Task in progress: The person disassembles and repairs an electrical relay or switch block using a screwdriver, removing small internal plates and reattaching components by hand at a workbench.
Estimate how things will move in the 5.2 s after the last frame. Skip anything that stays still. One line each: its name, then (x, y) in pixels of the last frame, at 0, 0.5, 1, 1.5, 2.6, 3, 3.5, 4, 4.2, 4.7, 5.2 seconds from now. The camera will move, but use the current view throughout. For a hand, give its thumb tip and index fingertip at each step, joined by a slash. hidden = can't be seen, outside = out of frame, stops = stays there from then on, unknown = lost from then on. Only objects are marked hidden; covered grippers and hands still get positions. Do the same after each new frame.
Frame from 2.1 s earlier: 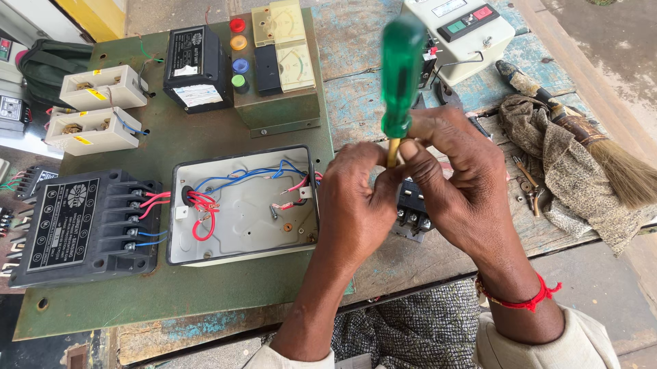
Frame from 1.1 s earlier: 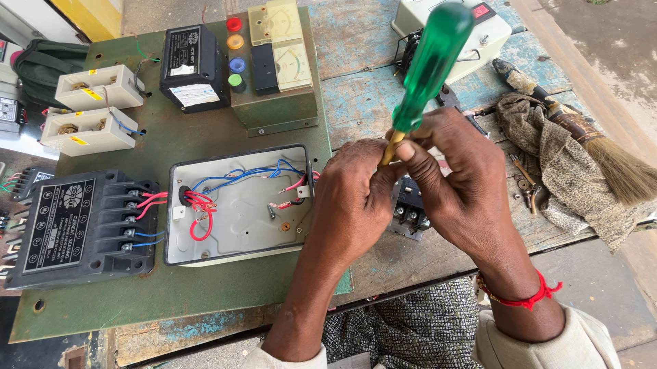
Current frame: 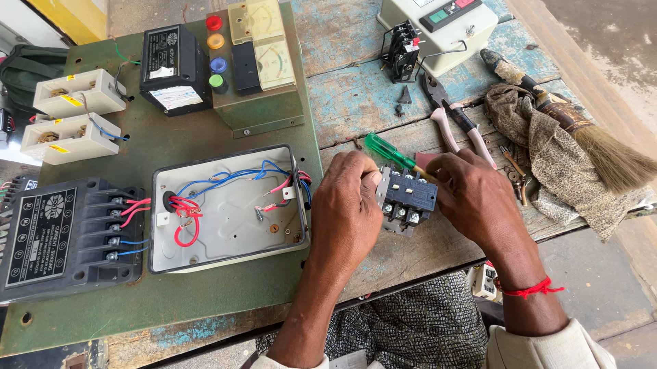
black relay cover plate with metal tab: (409, 190) (409, 188) (406, 187) (406, 155) (240, 183) (245, 188) (252, 207) (244, 201) (245, 207) (255, 215) (255, 215)
left hand: (372, 176)/(370, 174) (381, 171)/(368, 174) (380, 174)/(371, 165) (374, 143)/(363, 141) (187, 196)/(184, 190) (209, 204)/(208, 184) (222, 202)/(222, 195) (226, 204)/(225, 197) (223, 200)/(225, 193) (373, 214)/(372, 182) (399, 224)/(377, 154)
right hand: (436, 185)/(433, 172) (426, 177)/(423, 164) (413, 215)/(419, 175) (410, 187)/(419, 138) (242, 203)/(236, 171) (252, 205)/(250, 174) (269, 213)/(266, 194) (254, 210)/(250, 183) (254, 210)/(248, 188) (430, 163)/(424, 152) (411, 235)/(421, 167)

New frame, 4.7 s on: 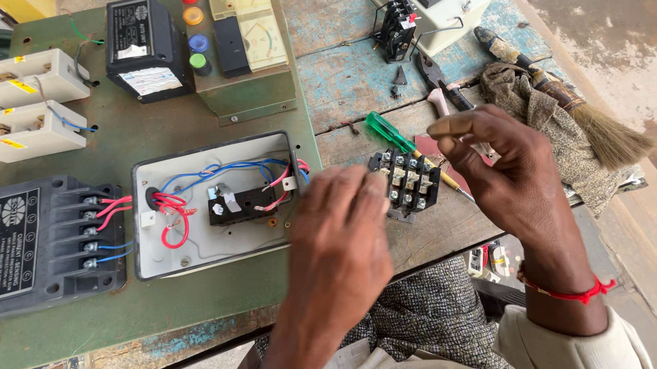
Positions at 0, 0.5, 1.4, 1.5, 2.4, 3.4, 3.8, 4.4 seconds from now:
black relay block with screw terminals: (404, 182) (407, 184) (430, 244) (422, 258) (411, 252) (431, 255) (415, 267) (420, 262)
left hand: (378, 206)/(377, 171) (400, 215)/(375, 141) (419, 268)/(411, 212) (422, 274)/(401, 222) (425, 279)/(432, 237) (436, 290)/(435, 239) (419, 296)/(433, 252) (426, 302)/(440, 253)
right hand: (434, 148)/(428, 137) (413, 226)/(421, 154) (452, 289)/(446, 202) (441, 298)/(434, 212) (440, 247)/(422, 203) (448, 252)/(438, 203) (452, 279)/(430, 216) (452, 260)/(432, 215)

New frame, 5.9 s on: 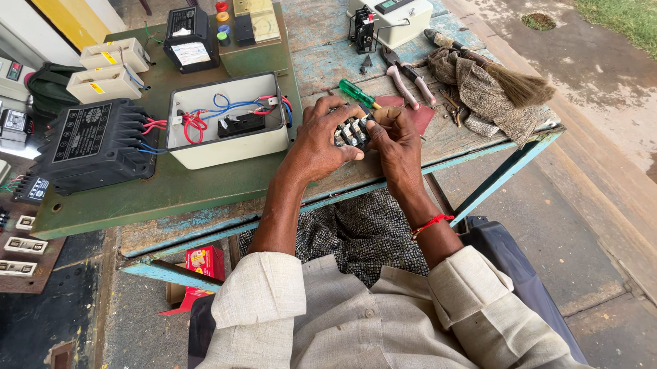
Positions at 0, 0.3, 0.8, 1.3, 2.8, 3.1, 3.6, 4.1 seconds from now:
green-handled screwdriver: (371, 101) (371, 101) (371, 101) (371, 101) (428, 42) (415, 54) (407, 60) (421, 55)
left hand: (360, 164)/(360, 113) (360, 161)/(360, 111) (358, 155)/(357, 109) (354, 144)/(352, 107) stops
right hand: (370, 123)/(375, 116) (370, 123)/(369, 117) (373, 134)/(366, 113) (371, 132)/(364, 111) (392, 69)/(397, 69) (381, 79)/(394, 81) (374, 84)/(392, 90) (382, 77)/(394, 78)

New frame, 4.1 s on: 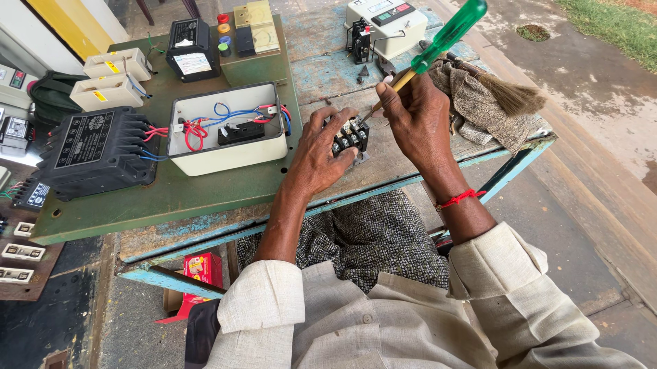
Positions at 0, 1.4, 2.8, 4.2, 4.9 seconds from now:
green-handled screwdriver: (418, 67) (371, 118) (350, 113) stops
black relay block with screw terminals: (350, 137) (351, 144) (350, 151) stops
left hand: (354, 155)/(353, 113) (344, 124)/(340, 121) (346, 125)/(344, 126) (345, 132)/(344, 125) (333, 125)/(338, 127)
right hand: (380, 87)/(392, 88) (378, 135)/(384, 132) (359, 131)/(365, 123) (348, 128)/(350, 123) (356, 133)/(365, 120)

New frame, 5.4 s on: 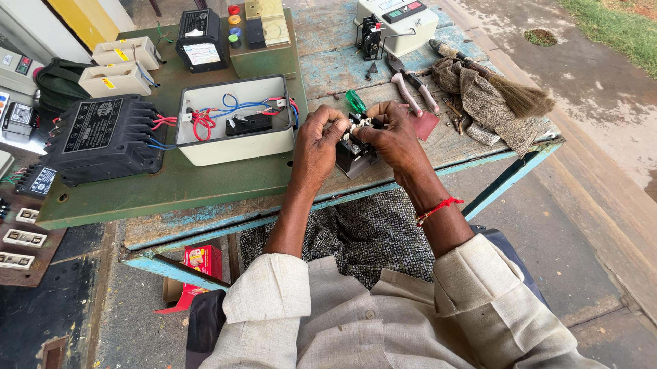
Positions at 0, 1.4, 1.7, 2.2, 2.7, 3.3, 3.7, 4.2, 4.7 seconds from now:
black relay block with screw terminals: (354, 147) (354, 147) (356, 144) (351, 147) (353, 144) (347, 146) (346, 145) (341, 149) (341, 150)
left hand: (345, 121)/(344, 123) (350, 124)/(345, 124) (344, 120)/(344, 124) (340, 117)/(342, 124) (342, 118)/(343, 122) (340, 119)/(341, 121) (339, 119)/(341, 127) (334, 116)/(338, 127) (326, 111)/(337, 123)
right hand: (354, 131)/(366, 117) (359, 135)/(363, 119) (355, 135)/(366, 121) (354, 133)/(360, 127) (368, 121)/(369, 120) (343, 123)/(350, 115) (340, 132)/(346, 118) (333, 131)/(338, 118) (333, 131)/(339, 118)

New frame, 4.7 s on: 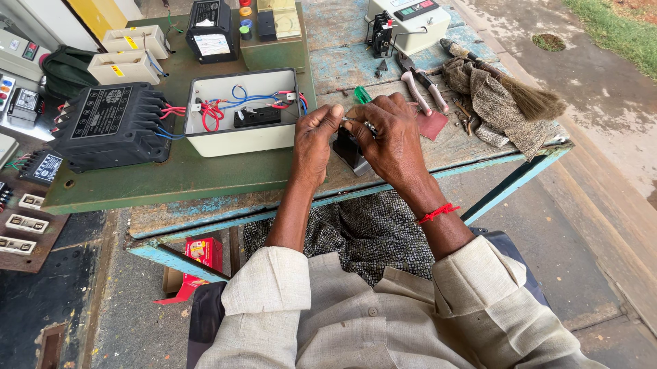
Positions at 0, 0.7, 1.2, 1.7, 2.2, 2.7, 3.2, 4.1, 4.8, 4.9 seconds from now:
left hand: (339, 108)/(350, 120) (345, 111)/(346, 122) (350, 115)/(350, 124) (351, 116)/(349, 126) (350, 114)/(349, 126) (348, 115)/(349, 127) (348, 112)/(350, 125) (346, 111)/(349, 124) (349, 116)/(350, 119) (349, 116)/(350, 121)
right hand: (347, 127)/(353, 115) (368, 133)/(380, 114) (357, 137)/(373, 116) (357, 138)/(370, 114) (359, 138)/(370, 116) (363, 137)/(369, 114) (362, 136)/(367, 115) (364, 136)/(369, 127) (353, 119)/(357, 111) (352, 121)/(356, 111)

